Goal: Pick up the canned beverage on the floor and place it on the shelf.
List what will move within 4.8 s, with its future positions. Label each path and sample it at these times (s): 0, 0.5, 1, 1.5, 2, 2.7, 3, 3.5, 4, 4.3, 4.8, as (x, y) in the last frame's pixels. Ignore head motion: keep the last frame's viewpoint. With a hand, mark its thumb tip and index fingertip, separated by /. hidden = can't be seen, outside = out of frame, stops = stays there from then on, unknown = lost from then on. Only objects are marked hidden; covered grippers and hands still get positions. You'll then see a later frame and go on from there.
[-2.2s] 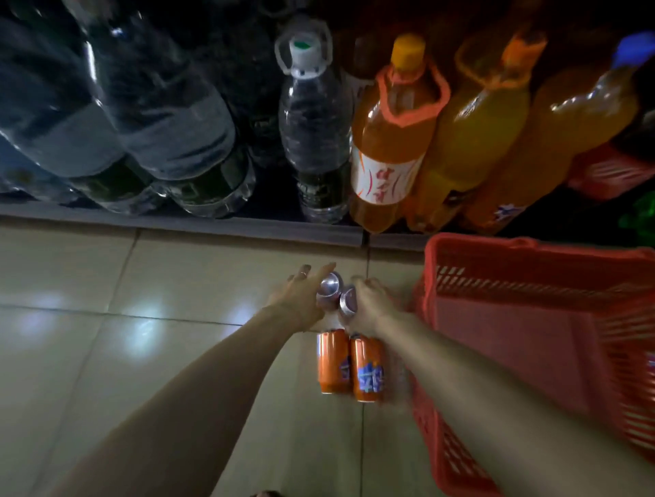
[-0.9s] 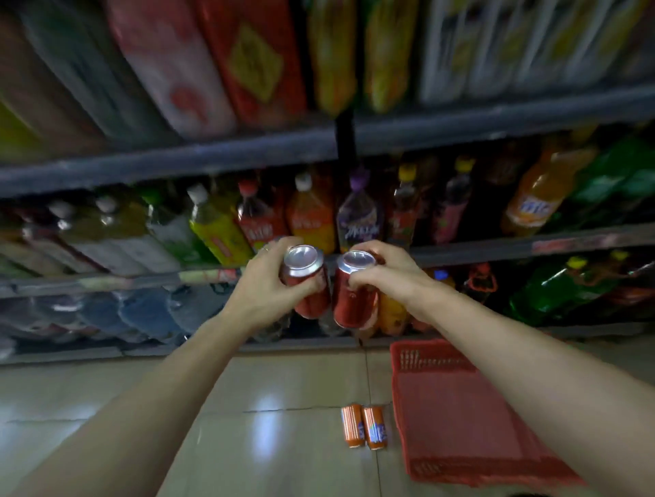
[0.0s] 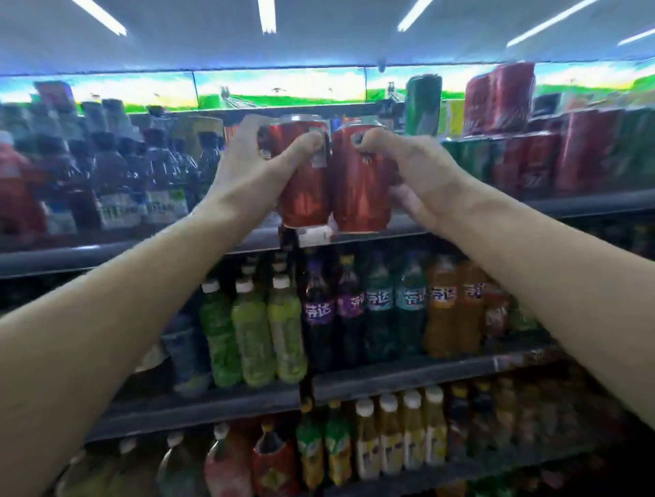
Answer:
red cola can: (303, 172) (348, 82) (350, 92) (352, 110) (357, 110) (357, 110) (358, 109) (358, 110) (358, 109) (358, 109) hidden
red cola can: (361, 176) (414, 78) (388, 94) (384, 106) (389, 108) (388, 109) (389, 109) (390, 108) (390, 107) (390, 107) hidden
left hand: (316, 133)/(293, 136) (364, 40)/(332, 48) (364, 63)/(336, 66) (360, 83)/(339, 89) (365, 85)/(349, 93) (368, 98)/(351, 106) (365, 101)/(359, 109) (370, 116)/(350, 110) (367, 107)/(335, 105) (367, 103)/(334, 95) (456, 255)/(444, 246)
right hand: (352, 148)/(352, 149) (399, 50)/(406, 64) (373, 68)/(393, 74) (377, 86)/(394, 74) (381, 88)/(388, 73) (386, 98)/(385, 74) (384, 102)/(385, 73) (386, 100)/(388, 77) (388, 93)/(392, 50) (402, 98)/(406, 69) (469, 222)/(467, 207)

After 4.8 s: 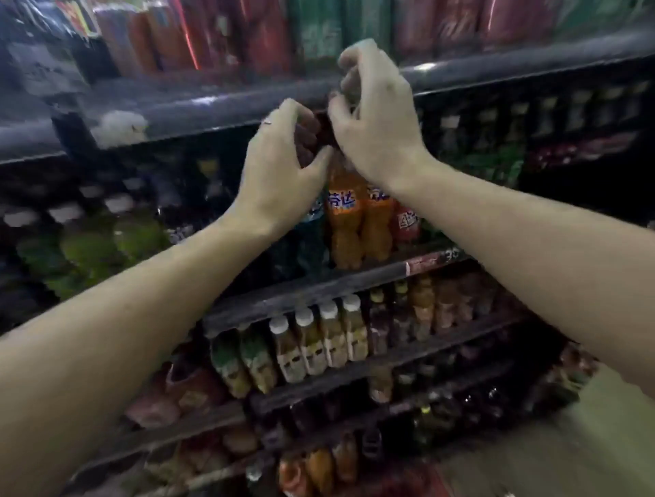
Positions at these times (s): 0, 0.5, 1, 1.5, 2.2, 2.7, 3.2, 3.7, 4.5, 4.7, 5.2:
red cola can: hidden outside outside outside outside outside outside outside (518, 372) (508, 312) (356, 155)
orange Fanta can: hidden hidden outside outside outside outside outside outside (497, 378) (498, 324) (279, 177)
orange Fanta can: hidden outside outside outside outside outside outside hidden hidden hidden (308, 129)
left hand: (327, 149)/(314, 136) (468, 386)/(458, 366) (558, 449)/(540, 435) outside outside outside/(456, 495) outside outside (503, 365)/(487, 364) (507, 306)/(473, 304) (293, 121)/(305, 139)
right hand: (340, 94)/(342, 72) (496, 334)/(494, 321) (597, 448)/(590, 437) outside outside outside outside outside (511, 362)/(487, 359) (501, 298)/(468, 292) (341, 115)/(317, 125)

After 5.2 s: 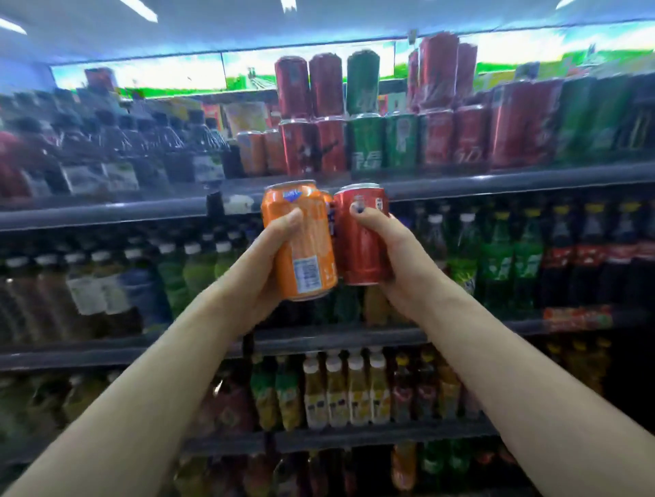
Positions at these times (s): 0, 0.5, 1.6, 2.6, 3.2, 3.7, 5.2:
red cola can: (362, 234) (306, 154) (289, 73) (289, 81) (287, 81) (284, 81) (276, 80)
orange Fanta can: (300, 241) (218, 177) (219, 120) (236, 137) (239, 139) (239, 139) (251, 136)
orange Fanta can: (327, 220) (234, 154) hidden hidden hidden hidden (236, 150)
left hand: (316, 219)/(331, 223) (211, 149)/(249, 161) (224, 97)/(234, 107) (240, 119)/(250, 124) (246, 120)/(253, 127) (245, 121)/(252, 128) (222, 117)/(257, 133)
right hand: (352, 212)/(345, 214) (296, 133)/(292, 141) (268, 74)/(293, 63) (270, 82)/(302, 76) (269, 89)/(304, 74) (269, 96)/(305, 74) (243, 161)/(262, 121)

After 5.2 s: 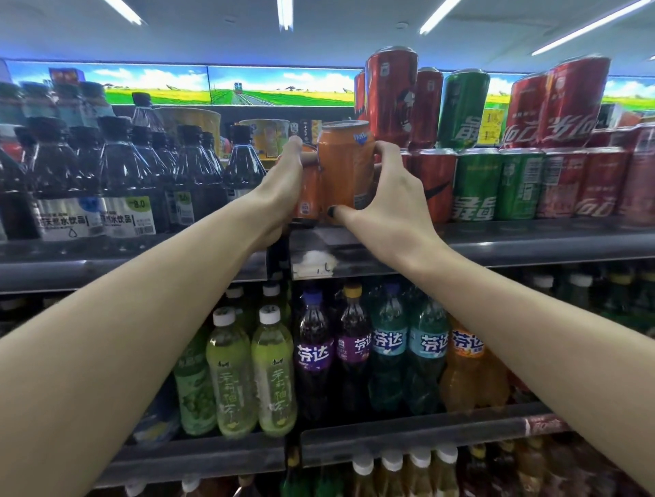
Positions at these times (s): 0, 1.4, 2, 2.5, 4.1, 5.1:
orange Fanta can: (346, 171) (350, 158) (340, 179) (329, 192) (329, 179) (325, 176)
orange Fanta can: (307, 187) (278, 157) (271, 166) (283, 191) (291, 179) (288, 177)
left hand: (289, 140)/(332, 164) (298, 170)/(252, 130) (296, 166)/(257, 110) (308, 181)/(263, 144) (298, 207)/(300, 202) (301, 213)/(296, 202)
right hand: (330, 205)/(362, 151) (342, 178)/(380, 127) (317, 150)/(349, 126) (321, 158)/(330, 141) (325, 211)/(327, 216) (308, 202)/(312, 211)

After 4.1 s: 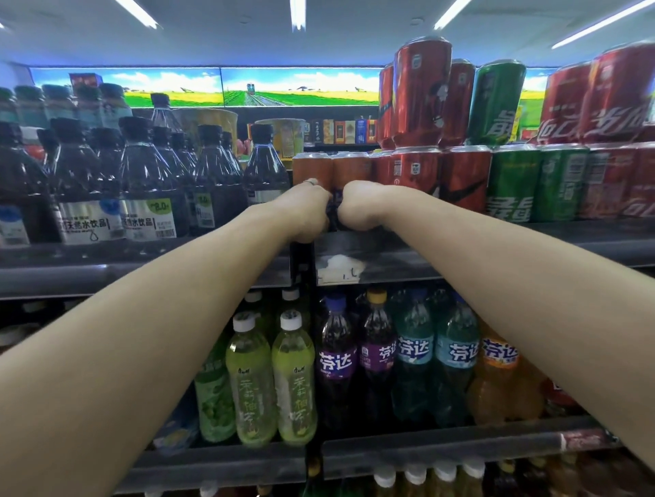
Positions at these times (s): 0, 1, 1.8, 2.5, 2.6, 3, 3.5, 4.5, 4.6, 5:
orange Fanta can: (352, 179) (348, 176) hidden hidden hidden hidden hidden (352, 196) (352, 196) hidden
orange Fanta can: (313, 179) (311, 177) hidden hidden hidden hidden hidden (312, 199) (312, 199) hidden
orange Fanta can: hidden hidden outside outside outside outside outside outside (335, 441) (355, 180)
orange Fanta can: hidden hidden outside outside outside outside outside outside (404, 419) (435, 174)
left hand: (319, 209)/(320, 203) (322, 214)/(317, 203) outside outside outside outside outside outside/(304, 471) (361, 496)/(320, 384) (368, 218)/(350, 196)
right hand: (349, 213)/(349, 217) (331, 203)/(334, 212) outside outside outside outside outside outside/(375, 461) (386, 413)/(406, 380) (422, 160)/(444, 163)

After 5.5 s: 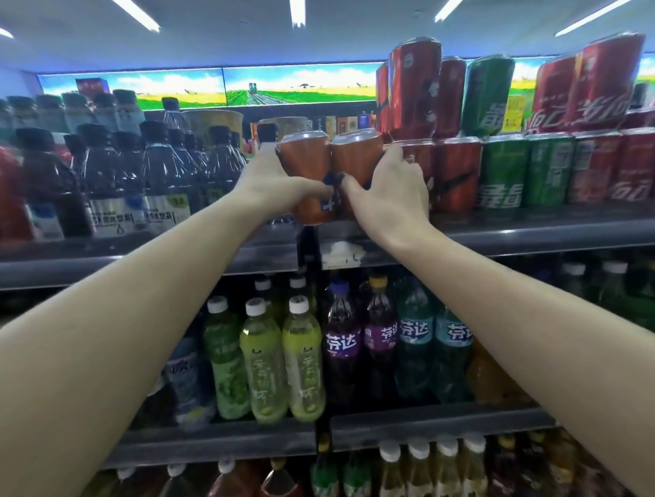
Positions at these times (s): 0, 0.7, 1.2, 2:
left hand: (340, 193)/(300, 168) (322, 203)/(289, 181) (330, 193)/(302, 174) (293, 182)/(295, 187)
right hand: (345, 168)/(379, 161) (363, 197)/(362, 197) (357, 205)/(355, 205) (363, 195)/(359, 193)

